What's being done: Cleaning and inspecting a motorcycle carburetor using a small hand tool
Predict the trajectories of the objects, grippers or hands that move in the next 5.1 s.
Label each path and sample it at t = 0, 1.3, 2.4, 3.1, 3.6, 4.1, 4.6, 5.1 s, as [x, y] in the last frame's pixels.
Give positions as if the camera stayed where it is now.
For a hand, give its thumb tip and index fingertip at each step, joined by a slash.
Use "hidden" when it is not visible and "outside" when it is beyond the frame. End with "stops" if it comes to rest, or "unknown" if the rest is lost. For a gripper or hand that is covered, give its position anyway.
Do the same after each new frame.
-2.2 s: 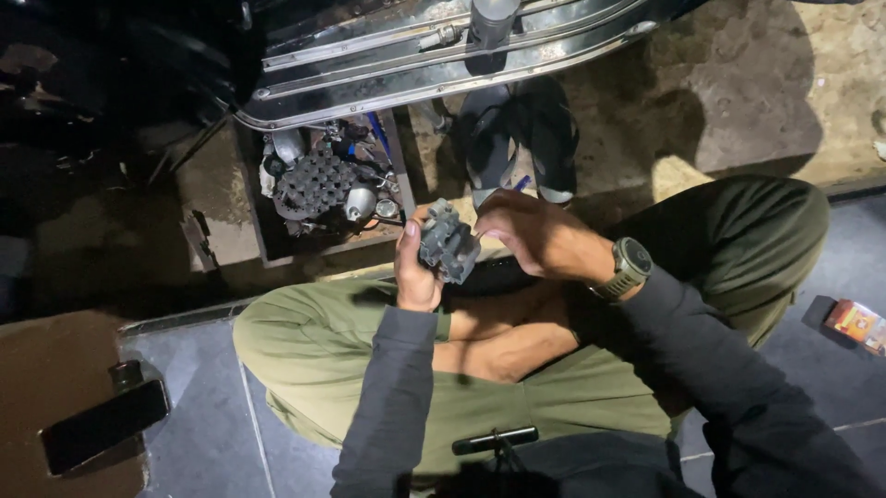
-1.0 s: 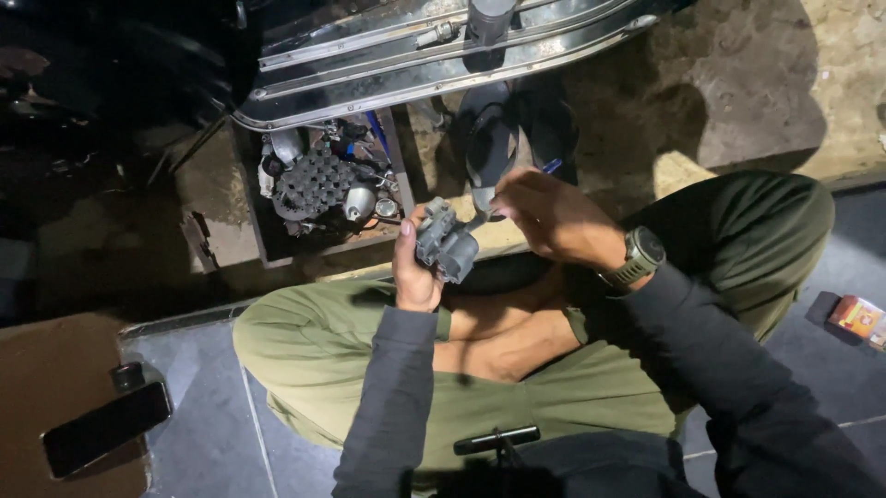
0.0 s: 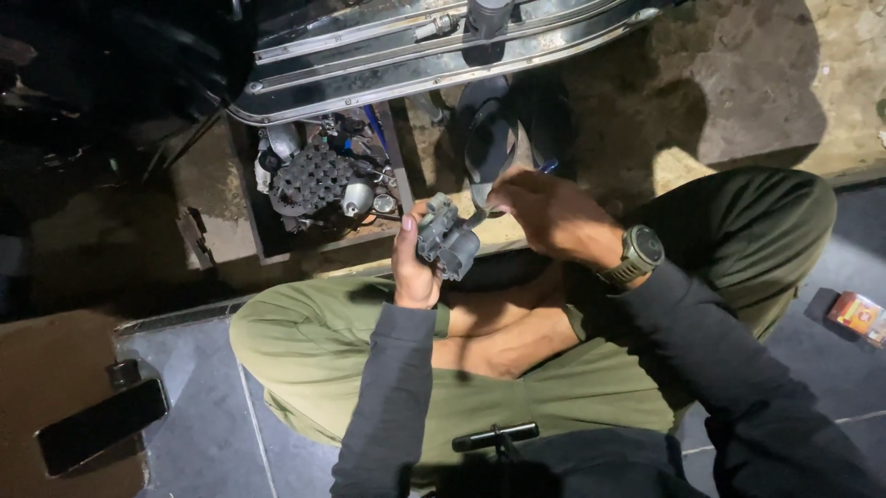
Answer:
left hand: [402, 218]/[432, 203] [406, 219]/[434, 204] [400, 216]/[430, 201] [392, 215]/[425, 200] [387, 214]/[428, 198] [385, 210]/[435, 199] [382, 208]/[434, 199] [370, 206]/[432, 199]
right hand: [502, 206]/[489, 203] [496, 220]/[492, 216] [502, 219]/[500, 219] [496, 233]/[495, 232] [497, 235]/[493, 228] [492, 239]/[489, 233] [486, 242]/[482, 234] [491, 237]/[490, 227]

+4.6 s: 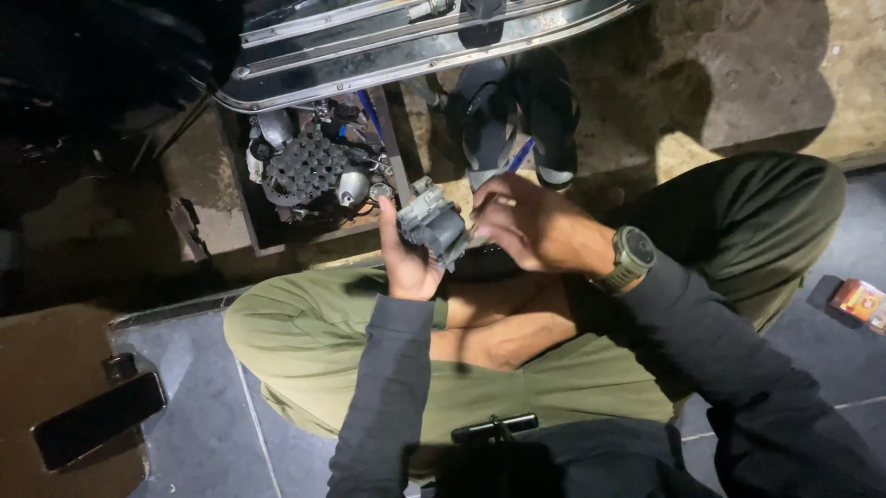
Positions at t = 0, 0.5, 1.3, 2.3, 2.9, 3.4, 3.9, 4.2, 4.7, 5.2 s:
small blue-handled brush: [496, 192] [500, 193] [484, 217] [485, 213] [492, 203] [480, 217] [492, 200] [489, 206] stops
left hand: [377, 199]/[430, 189] [365, 198]/[429, 189] [361, 196]/[420, 204] [366, 191]/[421, 191] [358, 191]/[409, 203] [359, 193]/[412, 208] [360, 191]/[408, 208] [359, 194]/[406, 212] [360, 192]/[409, 201] [359, 189]/[410, 193]
right hand: [483, 234]/[479, 226] [489, 229]/[488, 218] [471, 240]/[483, 244] [475, 235]/[483, 238] [476, 221]/[480, 226] [469, 240]/[476, 243] [479, 223]/[486, 221] [476, 225]/[482, 232] [478, 232]/[475, 228] [489, 223]/[473, 235]

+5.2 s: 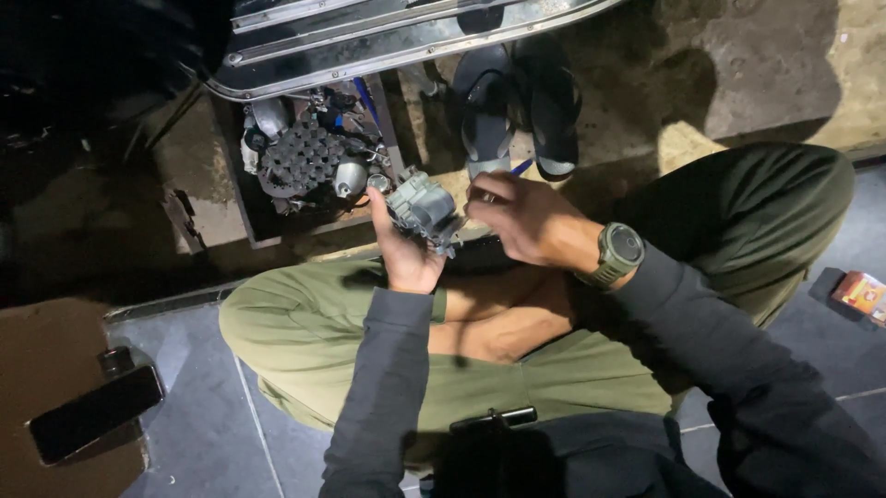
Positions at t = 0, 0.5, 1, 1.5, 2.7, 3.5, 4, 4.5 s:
left hand: [359, 180]/[411, 184] [363, 173]/[414, 189] [370, 182]/[424, 174] [377, 187]/[422, 178] [372, 189]/[421, 174] stops
right hand: [491, 215]/[475, 226] [504, 197]/[487, 213] [488, 213]/[481, 220] [500, 201]/[488, 208] [491, 196]/[487, 211] [486, 202]/[488, 208] [477, 209]/[476, 214] [488, 204]/[486, 203]

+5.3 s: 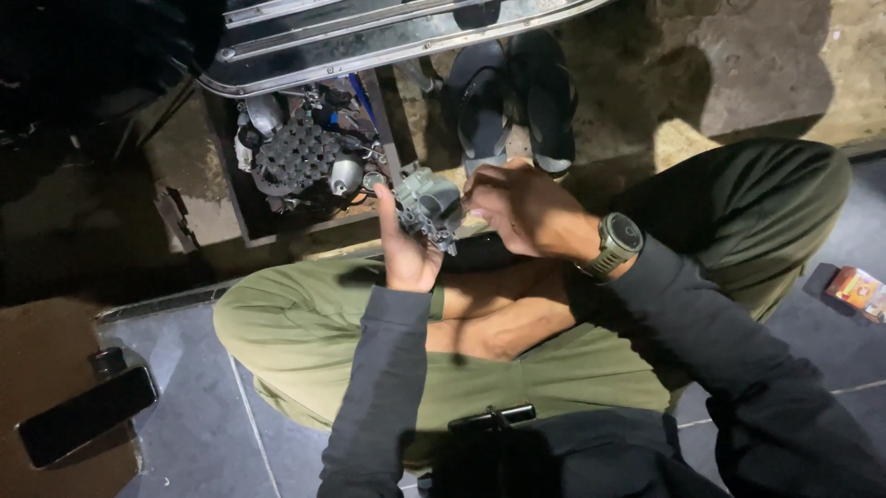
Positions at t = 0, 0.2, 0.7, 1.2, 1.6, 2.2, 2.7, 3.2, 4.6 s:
small blue-handled brush: [487, 196] [495, 190] [489, 195] [498, 186] [494, 190] [494, 189] [487, 197] [496, 184] [501, 182]
right hand: [478, 211]/[477, 213] [482, 201]/[487, 206] [479, 214]/[482, 216] [496, 199]/[491, 202] [487, 206]/[486, 213] [489, 202]/[485, 205] [474, 216]/[482, 219] [488, 200]/[488, 197] [490, 200]/[494, 193]

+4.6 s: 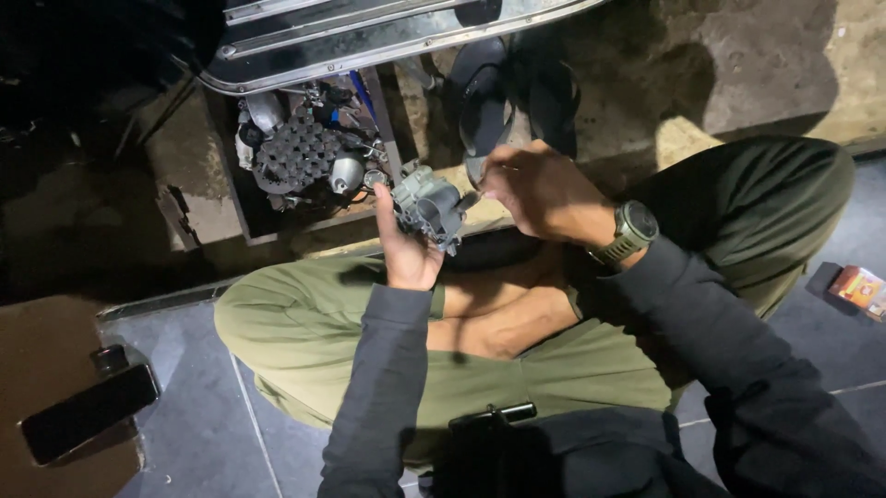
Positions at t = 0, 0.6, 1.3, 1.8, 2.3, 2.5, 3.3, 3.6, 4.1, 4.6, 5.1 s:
grey metal carburetor: [426, 209] [430, 212] [429, 210] [427, 213] [429, 215] [429, 215] [429, 213] [433, 217] [434, 222] [442, 229] [437, 229]
left hand: [372, 184]/[422, 176] [378, 186]/[421, 178] [378, 187]/[421, 177] [379, 197]/[421, 185] [375, 193]/[423, 183] [384, 199]/[420, 181] [399, 222]/[411, 177] [413, 226]/[414, 182] [403, 229]/[415, 184] [401, 225]/[431, 193] [393, 223]/[430, 196]
right hand: [489, 198]/[493, 191] [492, 200]/[492, 205] [492, 205]/[488, 199] [504, 196]/[492, 196] [493, 213]/[479, 218] [489, 192]/[491, 195] [487, 204]/[479, 208] [490, 205]/[483, 208] [501, 184]/[482, 185] [490, 203]/[479, 215] [503, 191]/[486, 192]

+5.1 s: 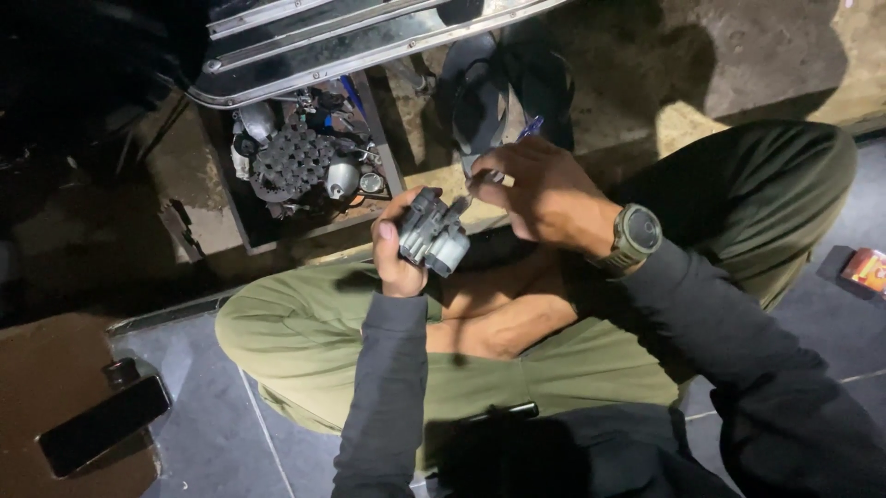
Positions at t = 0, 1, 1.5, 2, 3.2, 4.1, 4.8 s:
small blue-handled brush: [496, 169] [486, 178] [492, 165] [476, 195] [495, 178] [498, 166] [495, 175]
left hand: [387, 228]/[424, 199] [392, 232]/[423, 202] [394, 242]/[425, 210] [389, 238]/[417, 211] [418, 237]/[424, 200] [408, 234]/[418, 195] [408, 238]/[417, 199]
right hand: [494, 192]/[477, 194] [481, 189]/[478, 196] [492, 175]/[481, 175] [491, 217]/[469, 216] [478, 202]/[471, 208] [486, 184]/[483, 185] [482, 193]/[479, 199]

